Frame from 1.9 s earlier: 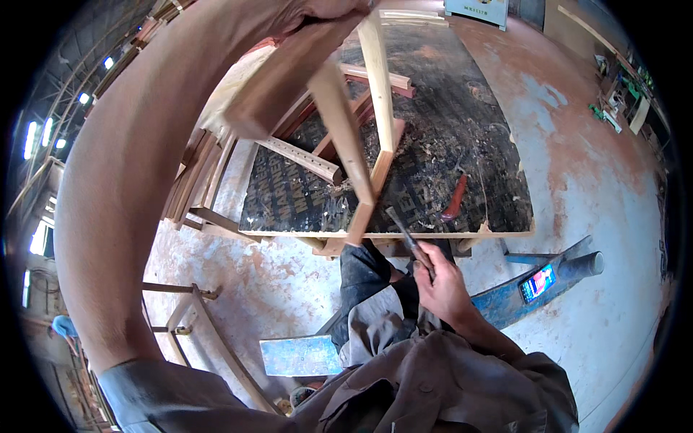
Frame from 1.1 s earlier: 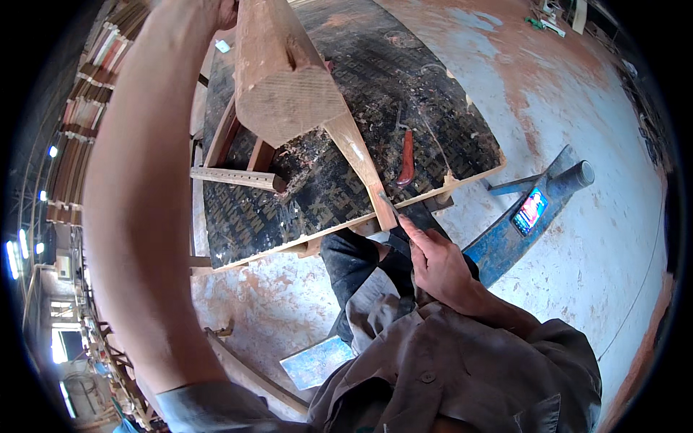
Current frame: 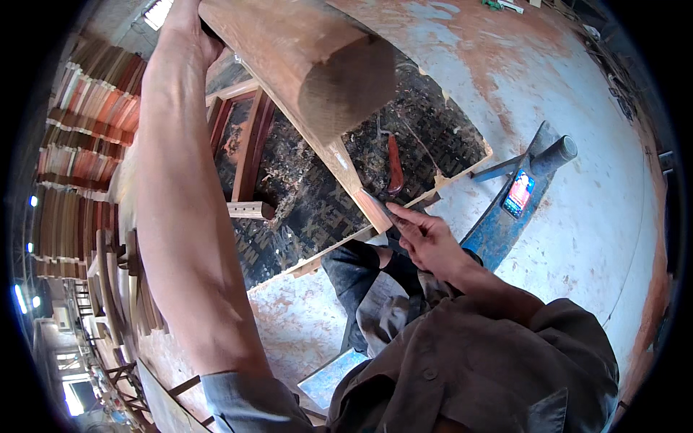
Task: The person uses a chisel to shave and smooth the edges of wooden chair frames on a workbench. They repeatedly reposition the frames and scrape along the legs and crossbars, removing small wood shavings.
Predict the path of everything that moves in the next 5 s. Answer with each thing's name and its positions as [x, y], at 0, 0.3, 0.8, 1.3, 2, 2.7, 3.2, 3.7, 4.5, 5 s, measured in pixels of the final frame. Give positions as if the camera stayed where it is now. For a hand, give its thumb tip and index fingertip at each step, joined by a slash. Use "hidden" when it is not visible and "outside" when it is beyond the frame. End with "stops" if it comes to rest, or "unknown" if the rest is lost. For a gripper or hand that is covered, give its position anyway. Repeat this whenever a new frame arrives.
light wooden chair frame with pale legs: [330, 114] [317, 113] [293, 108] [294, 117] [267, 128] [275, 119] [259, 129] [254, 126] [228, 172] [223, 168]
narrow chisel with dark wooden handle: [392, 219] [388, 221] [390, 218] [383, 214] [392, 211] [384, 220] [399, 197] [426, 128] [432, 144] [432, 144]
scraping knife with orange-red handle: [393, 157] [393, 157] [393, 157] [393, 157] [393, 157] [393, 157] [393, 157] [393, 157] [403, 177] [357, 196]
left hand: outside outside [198, 8]/[205, 7] [190, 9]/[197, 7] [178, 16]/[185, 20] [182, 11]/[191, 15] [175, 21]/[183, 28] [179, 65]/[198, 74] [150, 143]/[128, 133] [158, 98]/[119, 147]
right hand: [399, 230]/[388, 210] [405, 249]/[390, 217] [393, 224]/[383, 205] [389, 231]/[382, 203] [398, 224]/[387, 199] [393, 243]/[377, 207] [396, 213]/[389, 185] [421, 153]/[421, 137] [405, 204]/[402, 175] [365, 210]/[348, 184]

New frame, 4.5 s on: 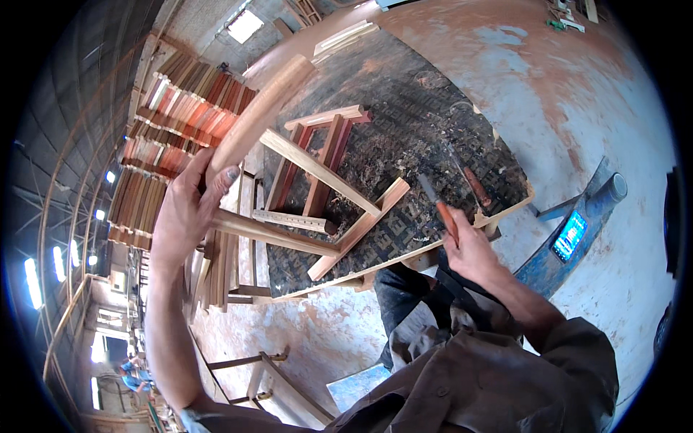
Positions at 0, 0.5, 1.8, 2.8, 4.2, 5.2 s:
light wooden chair frame with pale legs: [292, 195] [290, 191] [280, 187] [283, 189] [308, 195] [307, 203]
scraping knife with orange-red handle: [443, 211] [401, 224] [385, 232] [374, 223] [364, 247] [378, 270]
left hand: [236, 170]/[220, 157] [243, 137]/[213, 164] [253, 141]/[215, 144] [245, 133]/[210, 145] [226, 135]/[210, 119] [228, 149]/[216, 135]
right hand: [446, 236]/[447, 209] [408, 237]/[397, 212] [405, 256]/[391, 234] [390, 245]/[379, 218] [390, 274]/[373, 251] [405, 294]/[388, 271]

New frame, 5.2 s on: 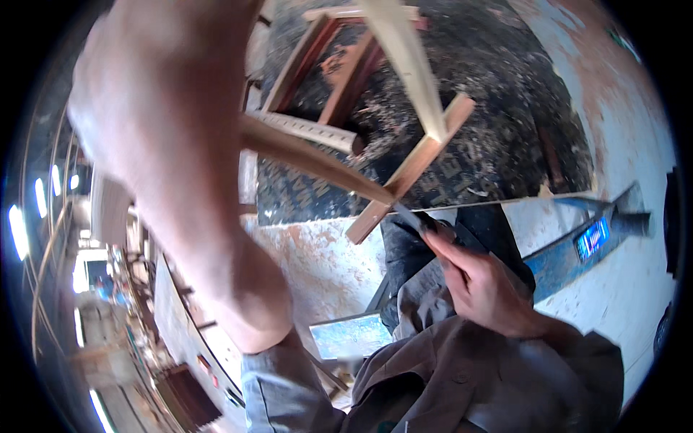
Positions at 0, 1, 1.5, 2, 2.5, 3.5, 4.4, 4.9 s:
light wooden chair frame with pale legs: [341, 114] [313, 159] [319, 158] [328, 139] [255, 113] [133, 201] [113, 145] [126, 187]
scraping knife with orange-red handle: [423, 231] [402, 240] [382, 217] [428, 240] [521, 108] [521, 114] [528, 103] [531, 110]
left hand: [214, 10]/outside [246, 45]/[194, 52] [259, 46]/[200, 71] [287, 10]/[225, 48] [177, 81]/[155, 94] [120, 234]/[135, 228] [105, 157]/[125, 156] [120, 201]/[137, 198]
right hand: [447, 265]/[433, 231] [429, 272]/[410, 242] [406, 248]/[389, 214] [455, 270]/[437, 242] [522, 126]/[525, 103] [524, 135]/[526, 110] [527, 127]/[529, 107] [529, 129]/[531, 108]

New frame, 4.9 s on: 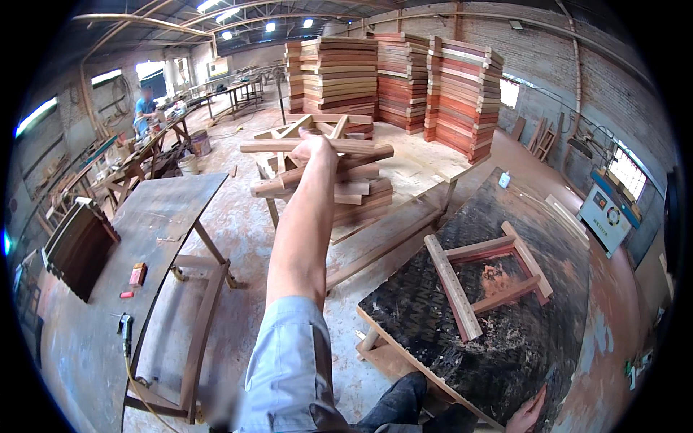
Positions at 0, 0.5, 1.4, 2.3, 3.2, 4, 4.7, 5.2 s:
brown wooden chair frame with drilled holes: [487, 276] [487, 276] [481, 272] [525, 292] [538, 321] [529, 293] [520, 295] [518, 294]
narrow chisel with dark wooden handle: [543, 409] [543, 409] [543, 409] [543, 409] [540, 423] [486, 394] [475, 378] [483, 376]
scraping knife with orange-red handle: [542, 390] [543, 395] [533, 386] [527, 384] [525, 391] stops
left hand: [303, 128]/[307, 146] [332, 144]/[322, 147] [437, 264]/[420, 253] [597, 182]/[587, 189] [593, 278]/[583, 280] [577, 250]/[571, 230] [572, 248]/[564, 227] [564, 245]/[556, 225]
right hand: [533, 398]/[543, 389] [534, 404]/[548, 391] [521, 397]/[533, 388] [515, 394]/[529, 382] [526, 425]/[534, 418] [472, 411]/[482, 388] [471, 402]/[472, 380] [477, 396]/[480, 374]

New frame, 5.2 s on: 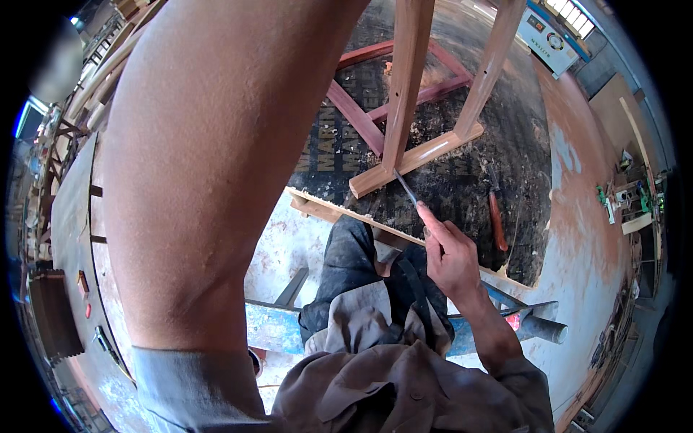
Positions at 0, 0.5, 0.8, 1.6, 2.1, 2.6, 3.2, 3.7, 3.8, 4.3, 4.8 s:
narrow chisel with dark wooden handle: [419, 207] [411, 205] [390, 183] [412, 208] [410, 202] [406, 196] [404, 212] [407, 206] [404, 200] [408, 211] [404, 198]
right hand: [430, 233]/[421, 203] [425, 236]/[414, 207] [403, 213]/[396, 185] [427, 242]/[415, 210] [421, 238]/[411, 207] [414, 231]/[407, 198] [415, 231]/[412, 199] [423, 238]/[413, 206] [421, 235]/[412, 201] [426, 234]/[418, 204] [419, 228]/[407, 195]

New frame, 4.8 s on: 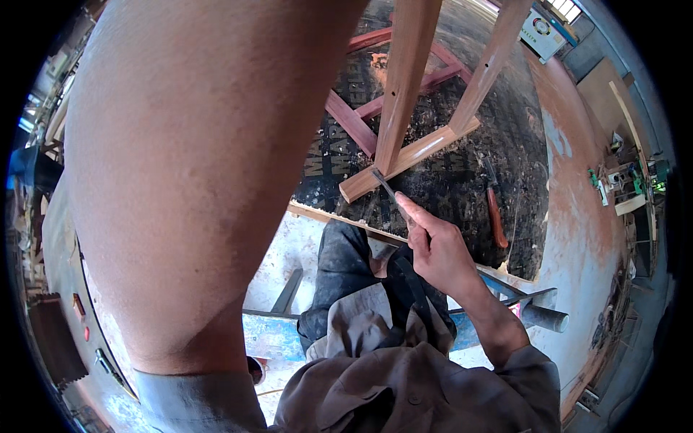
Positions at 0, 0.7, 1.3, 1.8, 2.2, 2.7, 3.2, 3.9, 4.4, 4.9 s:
brown wooden chair frame with drilled holes: [439, 76] [439, 75] [476, 107] [489, 95] [473, 89] [464, 79] [453, 76] [460, 80] [458, 79] [466, 84]
narrow chisel with dark wooden handle: [400, 202] [397, 208] [435, 257] [399, 222] [400, 221] [409, 218] [409, 209] [395, 227] [407, 220] [396, 212]
left hand: outside outside [554, 21]/outside unknown
right hand: [416, 230]/[402, 196] [411, 235]/[402, 202] [431, 281]/[444, 256] [392, 263]/[406, 221] [396, 267]/[407, 222] [404, 262]/[417, 220] [405, 246]/[416, 208] [400, 242]/[390, 215] [406, 260]/[413, 222] [390, 256]/[403, 212]

